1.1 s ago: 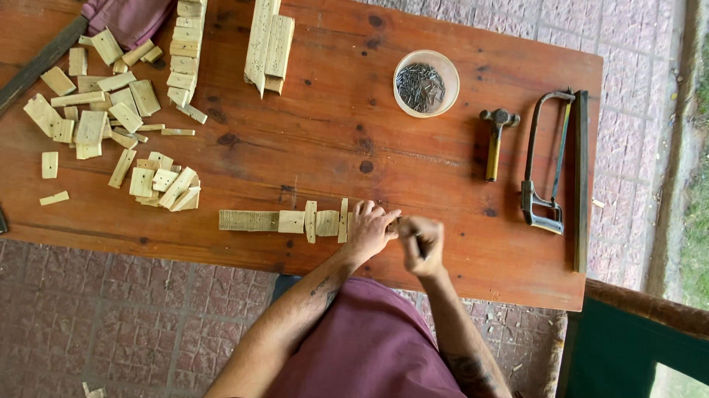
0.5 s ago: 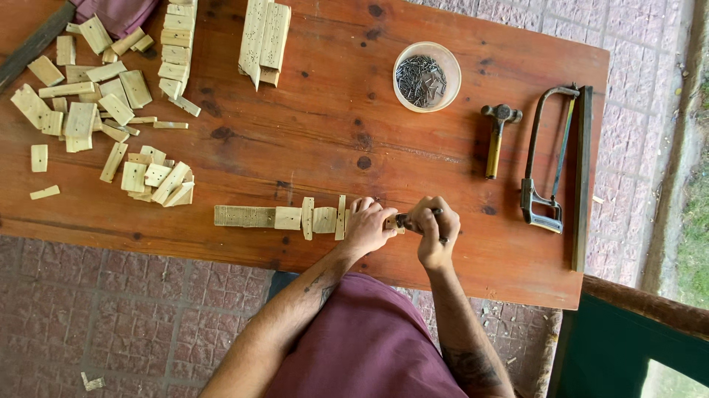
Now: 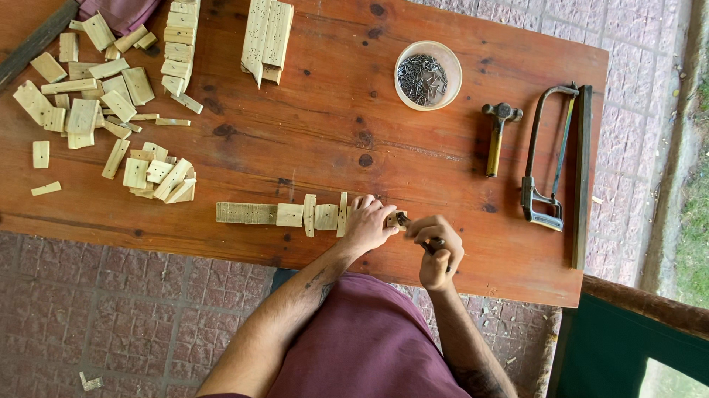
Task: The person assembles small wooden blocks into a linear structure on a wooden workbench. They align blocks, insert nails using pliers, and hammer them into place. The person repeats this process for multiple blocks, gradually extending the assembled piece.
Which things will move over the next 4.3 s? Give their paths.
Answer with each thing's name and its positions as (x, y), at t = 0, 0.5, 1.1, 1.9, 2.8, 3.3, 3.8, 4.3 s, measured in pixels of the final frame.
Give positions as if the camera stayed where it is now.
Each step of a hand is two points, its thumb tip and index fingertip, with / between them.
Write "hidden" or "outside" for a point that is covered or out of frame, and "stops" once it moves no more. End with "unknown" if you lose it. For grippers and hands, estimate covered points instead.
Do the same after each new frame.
long dark metal pliers: (421, 233) (416, 221) (405, 181) (423, 193) (446, 231) (459, 242) (475, 231) (435, 243)
left hand: (396, 231)/(395, 210) (396, 231)/(390, 212) (395, 226)/(393, 205) (395, 229)/(392, 209) (396, 233)/(398, 214) (396, 235)/(397, 216) (402, 228)/(403, 212) (396, 205)/(402, 210)
right hand: (447, 255)/(413, 243) (435, 211)/(420, 226) (417, 127)/(408, 159) (437, 161)/(424, 171) (499, 231)/(463, 222) (498, 237)/(490, 234) (492, 236)/(492, 231) (414, 288)/(414, 276)

